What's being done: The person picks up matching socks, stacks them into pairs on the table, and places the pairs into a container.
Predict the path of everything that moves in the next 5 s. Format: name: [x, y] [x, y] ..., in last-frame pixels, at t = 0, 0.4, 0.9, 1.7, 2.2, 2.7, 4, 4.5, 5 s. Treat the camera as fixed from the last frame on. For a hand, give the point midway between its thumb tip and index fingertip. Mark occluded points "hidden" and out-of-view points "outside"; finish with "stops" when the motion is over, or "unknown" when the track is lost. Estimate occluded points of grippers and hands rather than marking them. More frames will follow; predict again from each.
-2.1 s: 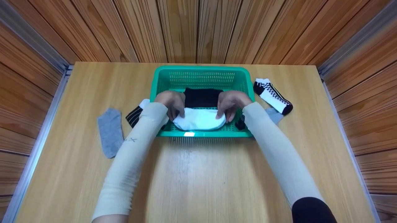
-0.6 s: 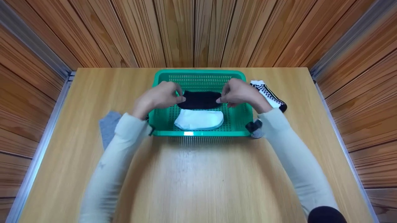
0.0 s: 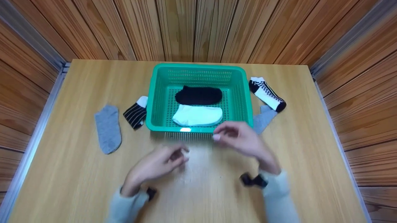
gray ankle sock: [108, 129] [108, 129] [108, 129] [110, 129] [113, 129] [113, 130] [189, 163] [201, 166] [201, 164]

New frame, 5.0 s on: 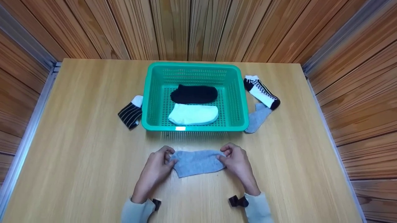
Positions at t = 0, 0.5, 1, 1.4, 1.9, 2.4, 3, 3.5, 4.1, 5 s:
gray ankle sock: [198, 162] [198, 162] [199, 162] [199, 161] [198, 158] [199, 158] [200, 156] [199, 154] [198, 150] [197, 159]
left hand: [178, 157] [179, 159] [187, 170] [186, 169] [186, 165] [186, 164] [184, 160] [183, 157] stops
right hand: [223, 155] [224, 154] [217, 169] [220, 164] [220, 158] [220, 157] [222, 159] [222, 154] [219, 155] [222, 153]

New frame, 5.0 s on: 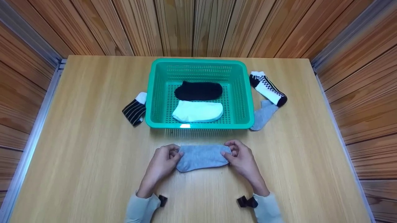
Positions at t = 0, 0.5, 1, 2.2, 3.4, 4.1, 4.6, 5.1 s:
gray ankle sock: [264, 115] [264, 115] [264, 115] [264, 115] [264, 115] [265, 118] [269, 127] [265, 142]
black and white checkered sock: [268, 89] [268, 89] [268, 89] [268, 89] [268, 89] [268, 89] [271, 98] [271, 108]
left hand: [185, 152] [182, 153] [181, 153] [200, 149] [253, 135] [260, 126] [263, 133] [257, 142]
right hand: [226, 150] [229, 151] [229, 151] [256, 142] [283, 105] [278, 109] [280, 117] [276, 127]

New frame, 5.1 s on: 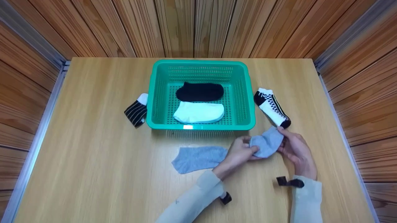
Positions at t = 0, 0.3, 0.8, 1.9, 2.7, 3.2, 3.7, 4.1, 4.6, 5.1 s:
gray ankle sock: [266, 144] [259, 148] [217, 162] [207, 162] [204, 163] [204, 164] [205, 164] [204, 164] [204, 162] [203, 160]
left hand: [259, 143] [248, 150] [206, 161] [195, 161] [183, 158] [181, 158] [188, 164] [191, 168] stops
right hand: [278, 129] [271, 138] [237, 154] [230, 162] [229, 156] [230, 157] [230, 164] [223, 170] [225, 163] [225, 160]

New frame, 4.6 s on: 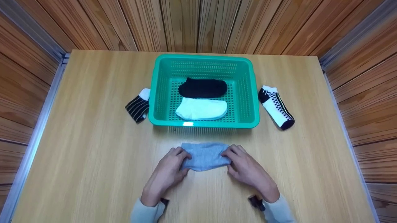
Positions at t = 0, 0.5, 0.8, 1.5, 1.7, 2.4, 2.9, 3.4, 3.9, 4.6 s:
gray ankle sock: [207, 160] [206, 158] [206, 153] [205, 153] [204, 151] [204, 150] [207, 154] [209, 154] [209, 152] [213, 152]
left hand: [193, 164] [193, 166] [192, 157] [188, 154] [187, 151] [189, 147] [190, 150] [188, 150] [189, 146] [203, 150]
right hand: [227, 161] [227, 158] [230, 153] [233, 149] [232, 148] [231, 146] [234, 145] [235, 146] [236, 146] [232, 146]

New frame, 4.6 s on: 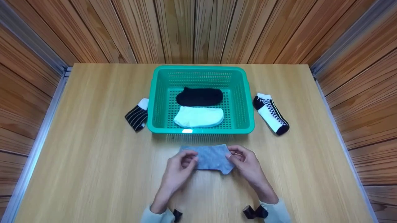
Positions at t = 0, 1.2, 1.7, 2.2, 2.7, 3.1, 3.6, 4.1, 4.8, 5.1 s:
gray ankle sock: [189, 148] [189, 148] [189, 148] [189, 148] hidden hidden hidden hidden [199, 158] [200, 159]
gray ankle sock: [211, 159] [206, 163] [204, 166] [200, 166] [203, 158] [205, 159] [202, 158] stops
left hand: [201, 156] [209, 160] [205, 158] [198, 154] [187, 152] [186, 154] [182, 155] [180, 154] [184, 154] [185, 158]
right hand: [229, 152] [217, 153] [212, 161] [212, 168] [227, 154] [229, 150] [224, 151] [223, 153] [223, 158] [223, 157]

